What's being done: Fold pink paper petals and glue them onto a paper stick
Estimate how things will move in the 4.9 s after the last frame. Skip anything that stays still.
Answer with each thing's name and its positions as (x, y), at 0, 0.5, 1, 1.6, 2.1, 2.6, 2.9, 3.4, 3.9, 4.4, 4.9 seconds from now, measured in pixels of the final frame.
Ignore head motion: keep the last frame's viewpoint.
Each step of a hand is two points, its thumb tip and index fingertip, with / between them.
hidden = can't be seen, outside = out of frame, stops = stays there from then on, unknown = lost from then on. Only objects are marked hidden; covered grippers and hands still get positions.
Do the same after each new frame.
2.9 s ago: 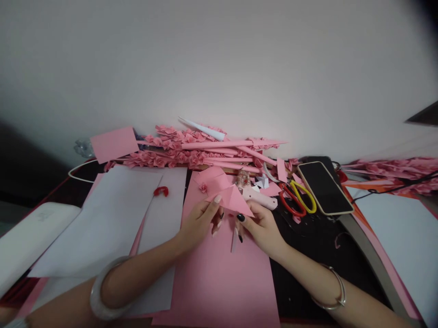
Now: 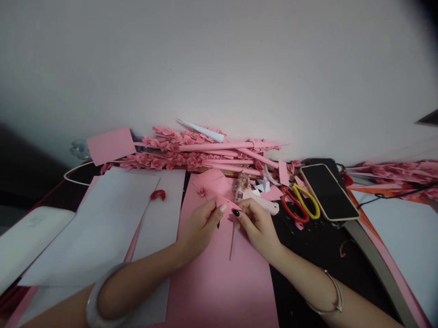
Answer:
folded pink paper petal: (227, 206) (228, 209) (229, 210) (228, 212) (228, 213) (227, 220) (226, 222) (224, 223) (229, 214) (232, 213) (231, 219)
left hand: (223, 206)/(220, 220) (227, 208)/(219, 222) (227, 213)/(228, 218) (225, 207)/(226, 220) (225, 208)/(221, 225) (231, 218)/(216, 234) (229, 224)/(214, 237) (229, 225)/(212, 234) (225, 209)/(221, 222) (228, 215)/(220, 226) (230, 218)/(219, 228)
right hand: (236, 211)/(238, 214) (234, 216)/(234, 224) (238, 216)/(236, 202) (237, 212)/(233, 210) (235, 213)/(235, 215) (230, 223)/(234, 221) (229, 221)/(231, 223) (231, 224)/(236, 226) (236, 214)/(239, 218) (239, 208)/(238, 211) (237, 209)/(244, 220)

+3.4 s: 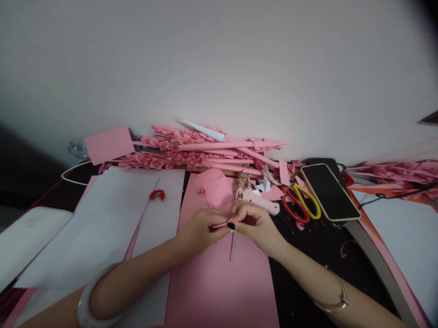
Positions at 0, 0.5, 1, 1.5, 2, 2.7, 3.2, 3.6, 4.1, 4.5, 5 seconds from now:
folded pink paper petal: (224, 224) (229, 214) (232, 213) (231, 220) (231, 223) (228, 208) (234, 222) (232, 217) (229, 220) (226, 215) (230, 236)
left hand: (229, 226)/(212, 235) (225, 210)/(221, 222) (228, 216)/(220, 227) (230, 219)/(219, 229) (232, 222)/(226, 230) (225, 208)/(220, 219) (234, 222)/(244, 223) (228, 214)/(239, 215) (226, 213)/(234, 228) (230, 217)/(229, 221) (229, 242)/(232, 249)
right hand: (231, 225)/(237, 227) (237, 214)/(239, 219) (239, 209)/(239, 211) (237, 210)/(244, 221) (238, 211)/(242, 218) (232, 216)/(235, 231) (227, 229)/(227, 240) (235, 217)/(241, 225) (235, 215)/(243, 232) (236, 215)/(241, 232) (230, 230)/(245, 239)

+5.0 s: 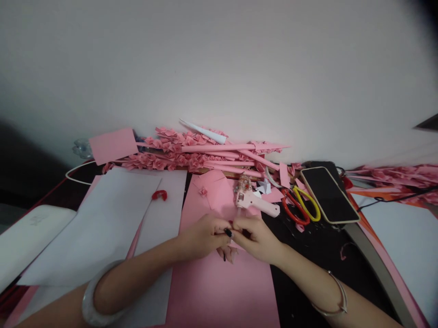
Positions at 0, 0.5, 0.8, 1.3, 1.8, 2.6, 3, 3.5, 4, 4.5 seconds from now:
folded pink paper petal: (231, 236) (235, 235) (236, 229) (236, 224) (235, 223) (236, 235) (236, 237) (238, 238) stops
left hand: (230, 242)/(233, 249) (233, 234)/(224, 240) (237, 230)/(228, 239) (235, 225)/(230, 234) (235, 224)/(230, 234) (240, 238)/(233, 247) (240, 239)/(229, 250) (241, 237)/(233, 248) (239, 239)/(238, 249) (240, 241)/(235, 250)
right hand: (230, 230)/(245, 239) (233, 226)/(246, 241) (244, 225)/(250, 244) (248, 226)/(248, 236) (244, 231)/(248, 229) (239, 237)/(243, 242) (237, 228)/(244, 236) (237, 228)/(247, 235) (235, 227)/(247, 232) (235, 230)/(248, 232)

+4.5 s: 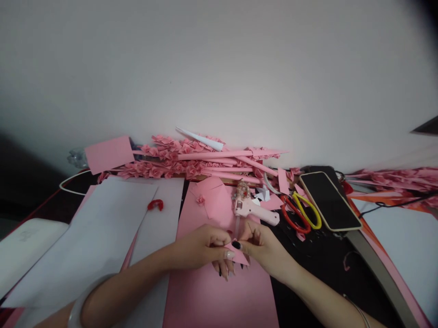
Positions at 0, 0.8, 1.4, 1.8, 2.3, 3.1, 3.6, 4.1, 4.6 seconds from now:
folded pink paper petal: (237, 253) (236, 250) (228, 257) (231, 249) (237, 251) (238, 250) (238, 250) (241, 254) (239, 254)
left hand: (238, 255)/(233, 264) (238, 253)/(236, 264) (234, 246)/(227, 257) (230, 237)/(219, 249) (234, 247)/(223, 255) (234, 251)/(218, 258) (230, 245)/(222, 263) (235, 253)/(230, 268) (236, 250)/(229, 255)
right hand: (233, 243)/(247, 245) (235, 241)/(245, 258) (233, 254)/(245, 264) (234, 245)/(240, 252) (235, 238)/(246, 250) (237, 236)/(248, 250) (238, 238)/(248, 251) (236, 242)/(247, 259) (237, 240)/(253, 255)

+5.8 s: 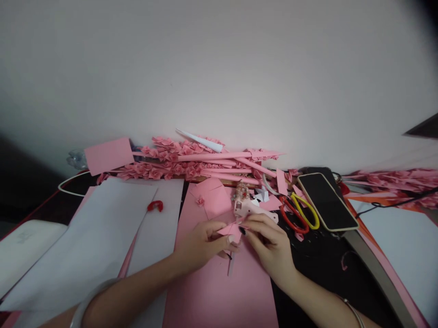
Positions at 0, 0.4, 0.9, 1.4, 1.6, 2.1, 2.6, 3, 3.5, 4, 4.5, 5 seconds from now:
left hand: (235, 237)/(236, 239) (233, 229)/(237, 232) (232, 228)/(235, 229) (235, 235)/(235, 242) (235, 242)/(238, 248) (236, 241)/(233, 248) (236, 234)/(229, 244) (236, 234)/(228, 246) (237, 235)/(230, 246) (236, 235)/(232, 247) (240, 242)/(235, 256) (239, 244)/(237, 257)
right hand: (248, 229)/(240, 226) (247, 235)/(233, 228) (245, 239)/(231, 230) (250, 233)/(243, 218) (241, 237)/(242, 237) (240, 238)/(243, 245) (238, 248)/(237, 239) (238, 242)/(237, 240) (239, 239)/(238, 237) (243, 239)/(241, 238) (239, 231)/(240, 245) (239, 232)/(241, 252)

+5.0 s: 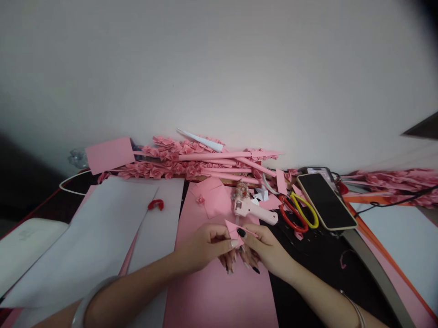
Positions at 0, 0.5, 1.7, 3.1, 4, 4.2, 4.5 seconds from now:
folded pink paper petal: (235, 232) (235, 236) (236, 236) (227, 238) (229, 233) (228, 230) (230, 234)
left hand: (240, 242)/(238, 255) (243, 249)/(242, 259) (242, 249)/(241, 256) (236, 244)/(239, 219) (235, 236)/(235, 216) (233, 234)/(233, 215) (234, 238)/(234, 217)
right hand: (239, 230)/(241, 250) (242, 230)/(244, 251) (237, 237)/(245, 250) (239, 237)/(240, 242) (239, 232)/(243, 240) (237, 235)/(242, 241) (238, 230)/(249, 245)

